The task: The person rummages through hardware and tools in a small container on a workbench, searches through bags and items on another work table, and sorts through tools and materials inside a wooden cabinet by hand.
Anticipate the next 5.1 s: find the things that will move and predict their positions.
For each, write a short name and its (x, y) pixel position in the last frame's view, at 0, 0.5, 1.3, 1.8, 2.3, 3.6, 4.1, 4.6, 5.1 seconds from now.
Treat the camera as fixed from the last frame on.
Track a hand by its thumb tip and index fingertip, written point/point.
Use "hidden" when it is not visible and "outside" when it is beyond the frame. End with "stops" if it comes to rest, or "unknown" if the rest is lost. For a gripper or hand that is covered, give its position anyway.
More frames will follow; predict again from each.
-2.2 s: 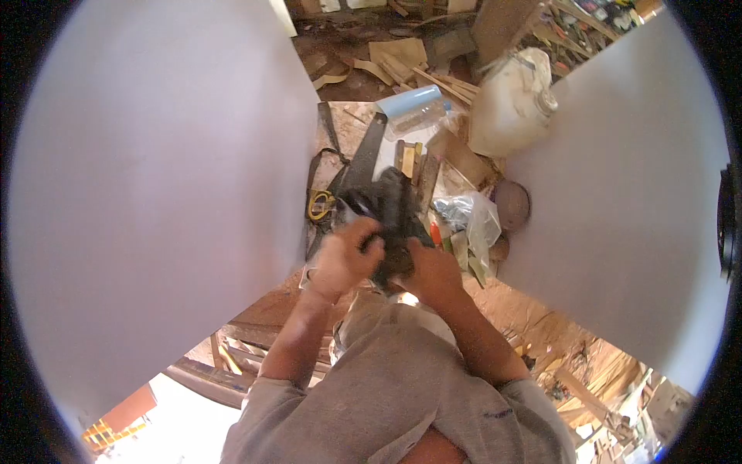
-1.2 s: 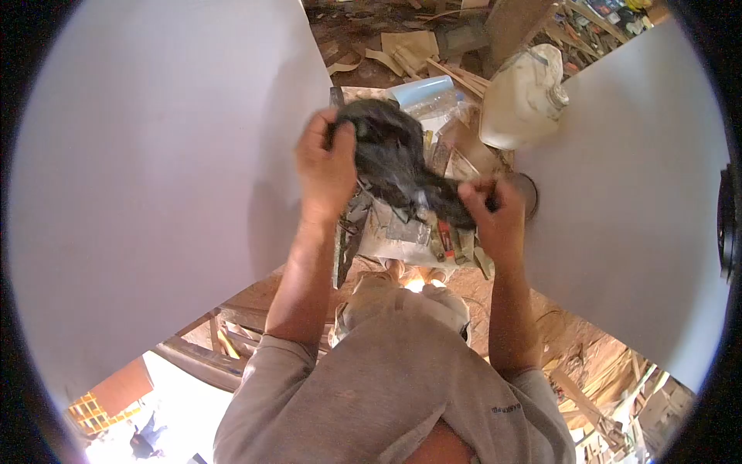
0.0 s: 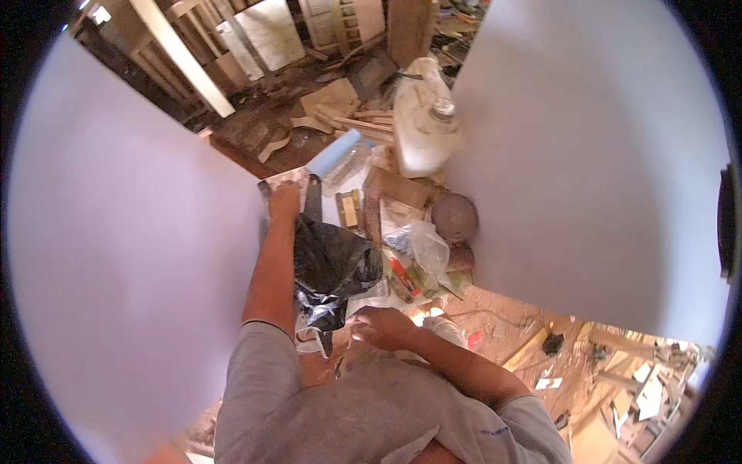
bunch of dark nails: hidden hidden (546, 356) (601, 305) (638, 234) (646, 150) (633, 143) (635, 148) (637, 151)
blue plastic block: hidden hidden hidden (633, 157) (633, 157) (633, 157) (635, 152) (649, 156) (646, 145)
left hand: (293, 190)/(292, 190) (304, 180)/(301, 171) (547, 360)/(541, 358) (605, 306)/(601, 304) (639, 222)/(638, 229) (645, 150)/(644, 152) (632, 141)/(632, 142) (635, 145)/(634, 148) (637, 148)/(637, 152)
right hand: (356, 335)/(352, 319) (414, 310)/(411, 307) (553, 356)/(552, 352) (608, 316)/(602, 316) (641, 241)/(637, 241) (650, 148)/(646, 146) (639, 152)/(640, 152) (652, 156)/(650, 157) (641, 154)/(641, 151)

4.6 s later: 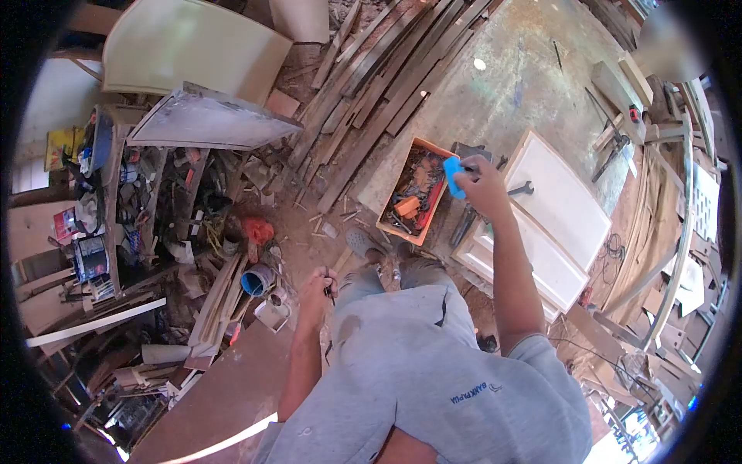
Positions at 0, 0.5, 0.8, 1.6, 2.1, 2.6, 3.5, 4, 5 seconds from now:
bunch of dark nails: (329, 287) (342, 283) (339, 286) (338, 288) (338, 291) (342, 286) (340, 287) (336, 290) (386, 259)
blue plastic block: (453, 176) (423, 163) stops
orange plug adapter: (407, 206) (406, 209) (417, 176) (440, 165) stops
left hand: (327, 280)/(335, 278) (337, 279)/(345, 281) (333, 285)/(340, 285) (332, 287)/(341, 290) (331, 290)/(341, 294) (337, 288)/(345, 290) (338, 288)/(345, 290) (332, 292)/(340, 292) (385, 260)/(396, 256)
right hand: (460, 177)/(465, 167) (410, 207)/(414, 188) (425, 186)/(424, 170) (417, 202)/(419, 200) (420, 180)/(427, 173) (414, 201)/(420, 200) (427, 185)/(427, 185) (425, 181)/(424, 182) (430, 220)/(399, 220)

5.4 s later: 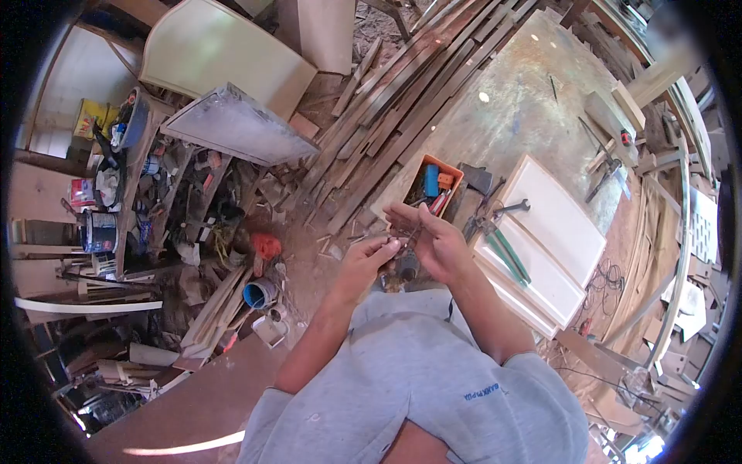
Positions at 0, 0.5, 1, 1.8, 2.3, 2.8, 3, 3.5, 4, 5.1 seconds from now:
bunch of dark nails: (405, 237) (383, 261) (365, 276) stops
red hand tool: (438, 203) (438, 203) (435, 189) (432, 177) stops
left hand: (396, 243)/(405, 244) (385, 258)/(393, 263) (362, 268)/(373, 268) (359, 265)/(369, 266) (361, 261)/(371, 261) (355, 260)/(365, 261) unknown
right hand: (424, 203)/(393, 206) (414, 223)/(412, 215) (427, 214)/(426, 212) (441, 168)/(450, 165) (422, 222)/(424, 225) (423, 230)/(422, 224) (419, 216)/(420, 210) (418, 230)/(409, 225) (440, 195)/(440, 195) (429, 214)/(437, 209)

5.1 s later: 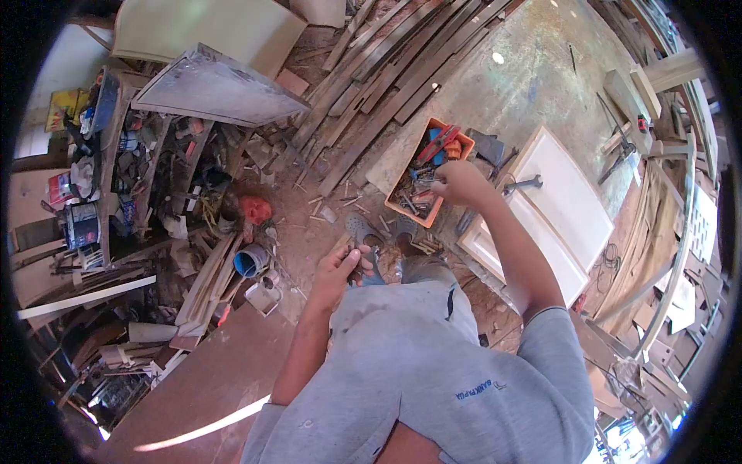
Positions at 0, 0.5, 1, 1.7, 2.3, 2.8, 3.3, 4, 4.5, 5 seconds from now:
bunch of dark nails: (357, 259) (380, 229) (383, 224) (361, 224) (356, 227) (362, 230) (362, 231) (367, 229) (365, 226) (361, 228)
blue plastic block: (436, 144) (436, 144) (436, 144) (436, 144) (436, 144) (438, 142) (421, 159) (404, 185) stops
orange plug adapter: (452, 150) (452, 150) (452, 150) (452, 150) (452, 150) (457, 145) (442, 155) (433, 167) (425, 177) (440, 149)
red hand tool: (437, 145) (437, 145) (437, 145) (437, 145) (431, 169) (430, 184) stops
left hand: (356, 251)/(367, 250) (387, 228)/(394, 223) (386, 221)/(395, 221) (368, 224)/(374, 221) (361, 225)/(368, 223) (366, 227)/(372, 226) (366, 229)/(374, 227) (372, 227)/(379, 227) (371, 224)/(378, 223) (365, 227)/(372, 225)
right hand: (435, 189)/(443, 184) (414, 229)/(408, 237) (410, 236)/(407, 222) (455, 147)/(466, 134) (446, 175)/(452, 170) (436, 163)/(449, 148) (424, 172)/(430, 156) (438, 163)/(439, 151) (424, 209)/(430, 196) (452, 156)/(458, 148)

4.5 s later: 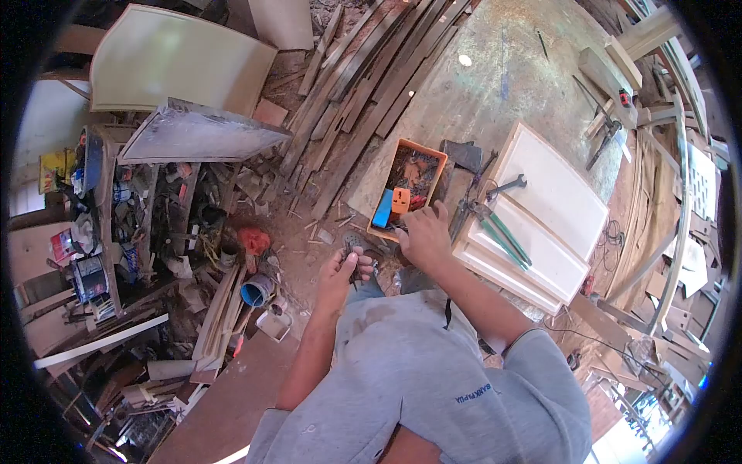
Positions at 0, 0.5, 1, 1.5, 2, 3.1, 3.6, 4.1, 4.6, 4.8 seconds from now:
bunch of dark nails: (349, 258) (345, 260) (339, 267) (338, 264) (346, 257) (385, 239) (409, 220) (349, 224) (253, 273) (212, 293)
orange plug adapter: (401, 201) (412, 170) (406, 162) (406, 162) (401, 160) (403, 185) stops
left hand: (353, 255)/(361, 252) (348, 259)/(356, 255) (341, 264)/(349, 260) (340, 263)/(348, 259) (351, 260)/(359, 256) (378, 249)/(380, 229) outside/(236, 448) unknown
right hand: (404, 233)/(408, 218) (425, 176)/(430, 166) (418, 178)/(421, 175) (415, 181)/(415, 174) (408, 170)/(405, 157) (389, 214)/(368, 225) (415, 195)/(396, 209) (346, 200)/(329, 216) (246, 254)/(239, 264) (204, 277)/(202, 286)

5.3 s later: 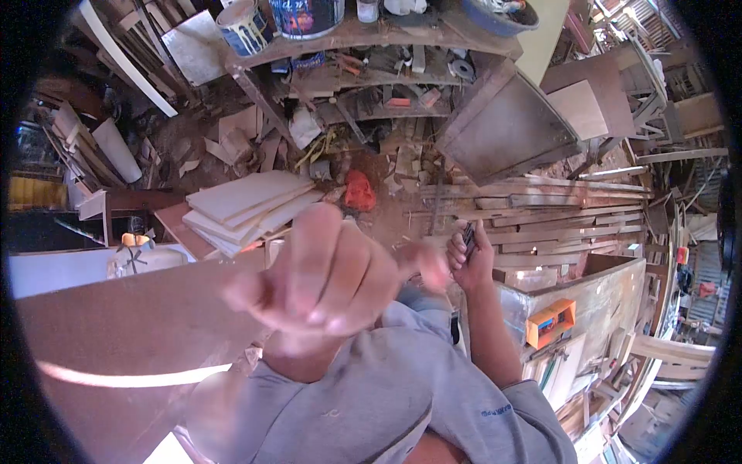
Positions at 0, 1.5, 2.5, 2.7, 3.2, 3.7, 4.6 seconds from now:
bunch of dark nails: (468, 238) (455, 123) (464, 12) (458, 11) (460, 7) (459, 11) (459, 13)
blue and white plastic packet: (504, 6) (504, 6) outside (512, 0) (521, 14) (514, 13) (505, 28)
left hand: (273, 283)/(315, 303) (458, 118)/(453, 115) (467, 8)/(473, 19) (469, 10)/(469, 21) (474, 8)/(469, 16) stops
right hand: (483, 220)/(461, 224) (469, 106)/(448, 111) (516, 3)/outside (534, 0)/outside (542, 10)/(540, 3) (506, 1)/outside outside

